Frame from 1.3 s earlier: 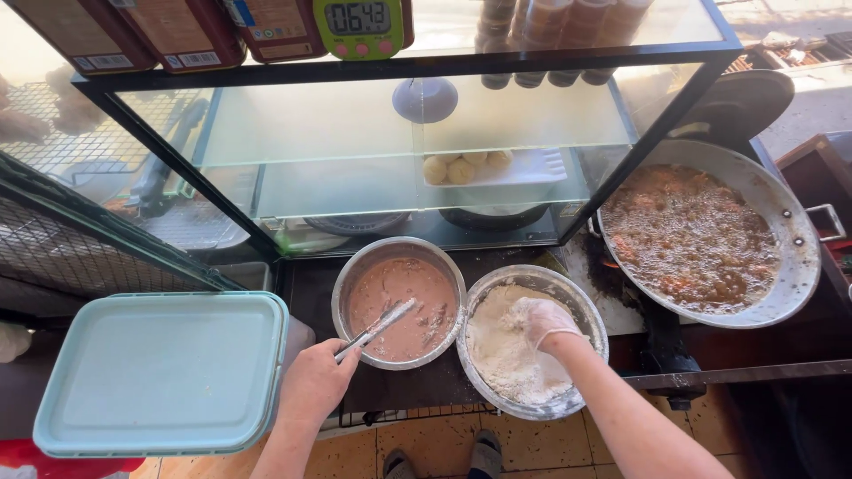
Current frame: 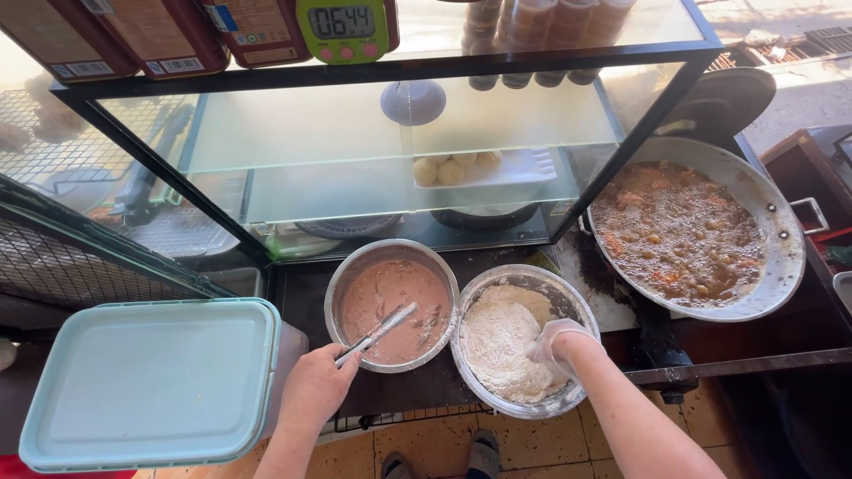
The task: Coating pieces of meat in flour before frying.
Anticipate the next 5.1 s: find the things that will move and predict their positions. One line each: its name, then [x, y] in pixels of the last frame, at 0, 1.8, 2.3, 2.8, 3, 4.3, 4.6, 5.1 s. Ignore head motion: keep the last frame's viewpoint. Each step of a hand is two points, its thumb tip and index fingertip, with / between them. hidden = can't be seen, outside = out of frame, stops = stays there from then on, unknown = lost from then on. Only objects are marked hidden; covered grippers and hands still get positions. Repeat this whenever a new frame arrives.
metal tongs: [378, 333] [385, 326] [381, 319] [401, 336] [412, 329] [359, 306] [377, 311] [361, 293]
left hand: [353, 356]/[352, 362] [361, 350]/[360, 354] [358, 342]/[352, 350] [376, 353]/[363, 360] [389, 351]/[388, 356] [341, 321]/[329, 325] [355, 322]/[351, 323] [342, 304]/[330, 312]
right hand: [536, 355]/[550, 357] [542, 336]/[534, 317] [492, 327]/[482, 310] [501, 388]/[521, 396] [490, 380]/[502, 379] [495, 358]/[515, 296] [508, 318]/[513, 318] [480, 357]/[501, 296]

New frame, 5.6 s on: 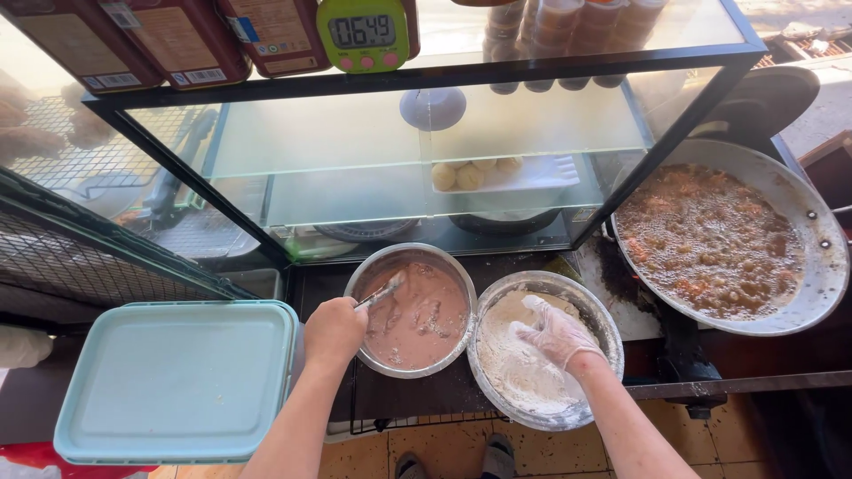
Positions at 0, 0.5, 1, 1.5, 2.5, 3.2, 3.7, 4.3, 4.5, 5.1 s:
metal tongs: [379, 294] [368, 299] [370, 310] [375, 322] [401, 336] [401, 336] [396, 334] [378, 333] stops
battered meat piece: [397, 282] [398, 274] [413, 283] [419, 293] [442, 304] [439, 309] [434, 308] [424, 301] stops
left hand: [360, 313]/[357, 312] [342, 327]/[332, 333] [341, 341]/[330, 343] [345, 354]/[337, 352] [372, 371]/[365, 363] [373, 365]/[365, 366] [366, 366]/[359, 366] [352, 365]/[343, 366] [352, 367]/[342, 369] [354, 372]/[349, 367]
right hand: [513, 333]/[528, 306] [541, 320]/[535, 310] [552, 321]/[546, 321] [556, 342]/[565, 333] [555, 330]/[548, 326] [539, 335]/[538, 325] [543, 337]/[545, 324] [526, 369]/[546, 307] [538, 382]/[543, 304] [552, 331]/[550, 329]

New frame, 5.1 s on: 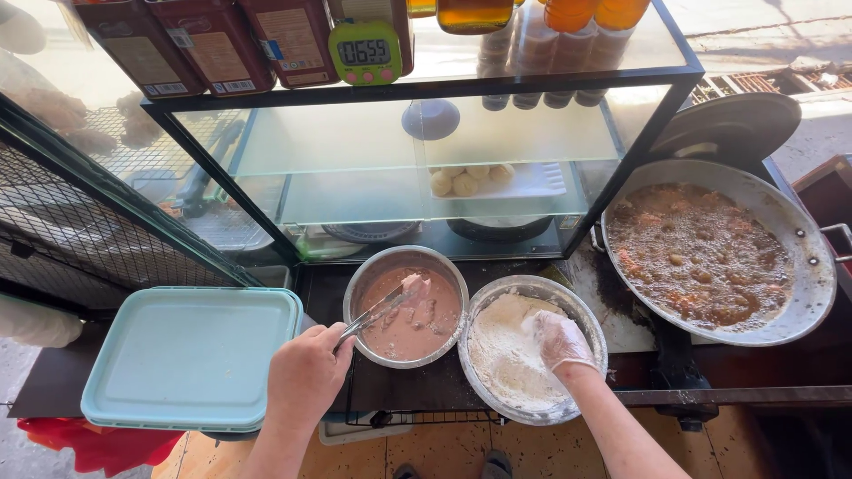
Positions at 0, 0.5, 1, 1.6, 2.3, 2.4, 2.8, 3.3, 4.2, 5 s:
metal tongs: [374, 313] [385, 317] [375, 312] [357, 314] [363, 316] [364, 315] [365, 309] [491, 342] [385, 319] [379, 317]
battered meat piece: [415, 286] [423, 296] [412, 287] [396, 289] [393, 293] [394, 293] [401, 281] [527, 347] [519, 327] hidden
left hand: [346, 341]/[342, 337] [359, 341]/[353, 341] [346, 341]/[338, 343] [330, 344]/[323, 347] [338, 346]/[329, 354] [339, 345]/[330, 353] [338, 340]/[331, 345] [463, 349]/[453, 351] [363, 338]/[349, 348] [352, 334]/[350, 340]
right hand: [539, 327]/[538, 327] [539, 335]/[531, 323] [542, 326]/[538, 327] [540, 332]/[539, 321] [539, 333]/[541, 328] [539, 333]/[541, 327] [546, 330]/[546, 324] [575, 332]/[571, 329] [496, 351]/[493, 335] [518, 312]/[531, 307]

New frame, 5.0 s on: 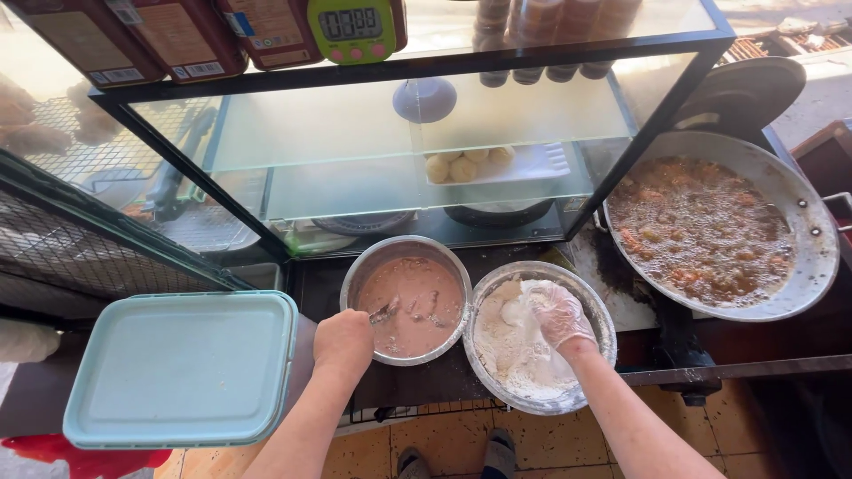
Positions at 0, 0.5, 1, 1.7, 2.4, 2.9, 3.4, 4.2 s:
metal tongs: [381, 314] [365, 306] [369, 299] [368, 296] [374, 297] stops
battered meat strip: hidden [388, 290] [400, 272] [401, 270] [408, 270] stops
left hand: [354, 334]/[352, 340] [346, 326]/[335, 334] [345, 320]/[334, 331] [341, 318]/[331, 325] [347, 319]/[336, 326] stops
right hand: [524, 300]/[537, 294] [521, 296]/[519, 291] [529, 315]/[527, 303] [555, 322]/[548, 312] [517, 322]/[522, 312] [504, 313]/[511, 307] [545, 320]/[536, 324] [519, 316]/[514, 301]

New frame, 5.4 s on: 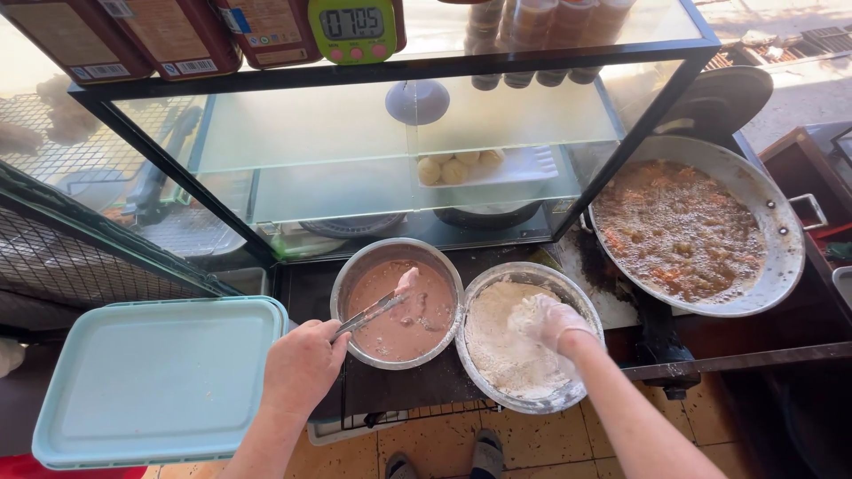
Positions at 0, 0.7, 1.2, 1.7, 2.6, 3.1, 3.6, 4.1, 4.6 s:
metal tongs: [369, 314] [367, 307] [367, 314] [366, 327] [370, 336] [371, 333] [372, 337] [394, 332] [505, 311]
battered meat strip: [407, 282] [403, 274] [405, 271] [405, 279] [394, 282] [394, 279] [390, 287] [438, 278] [519, 328]
left hand: [340, 337]/[331, 344] [337, 335]/[329, 338] [340, 345]/[335, 342] [342, 359]/[340, 352] [357, 369]/[353, 358] [357, 367]/[352, 356] [358, 375]/[353, 364] [375, 364]/[369, 351] [466, 322]/[471, 324]
right hand: [531, 333]/[536, 304] [512, 355]/[515, 356] [534, 329]/[509, 331] [557, 346]/[539, 312] [526, 305]/[512, 296] [515, 317]/[509, 304] [514, 310]/[507, 299] [550, 287]/[540, 282] [549, 299]/[543, 299]

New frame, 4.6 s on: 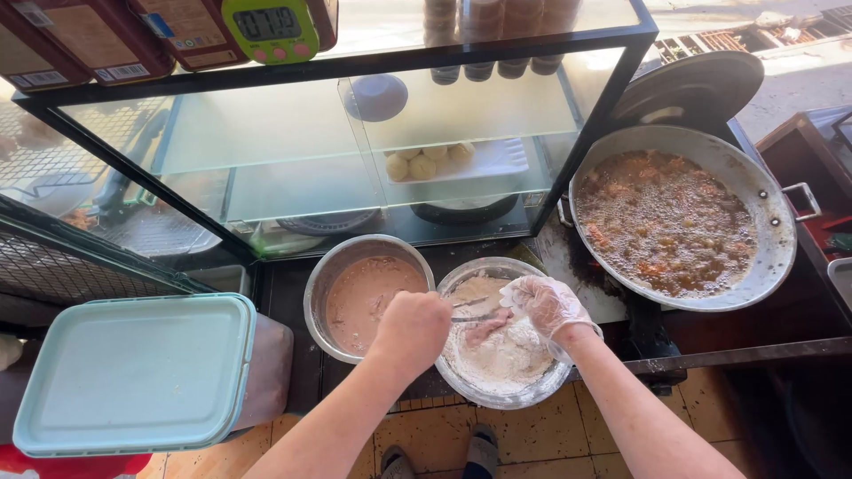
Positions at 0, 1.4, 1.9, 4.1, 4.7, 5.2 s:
metal tongs: [469, 311] [350, 317] [321, 311] stops
battered meat chunk: hidden [372, 307] [352, 287] [363, 289] stops
left hand: [430, 321]/[433, 324] [328, 330]/[324, 333] [299, 332]/[288, 339] [300, 339]/[289, 347] stops
right hand: [518, 299]/[513, 298] [491, 334]/[494, 325] [464, 358]/[455, 326] [465, 342]/[477, 321] [471, 348]/[460, 312] [524, 334]/[501, 303]

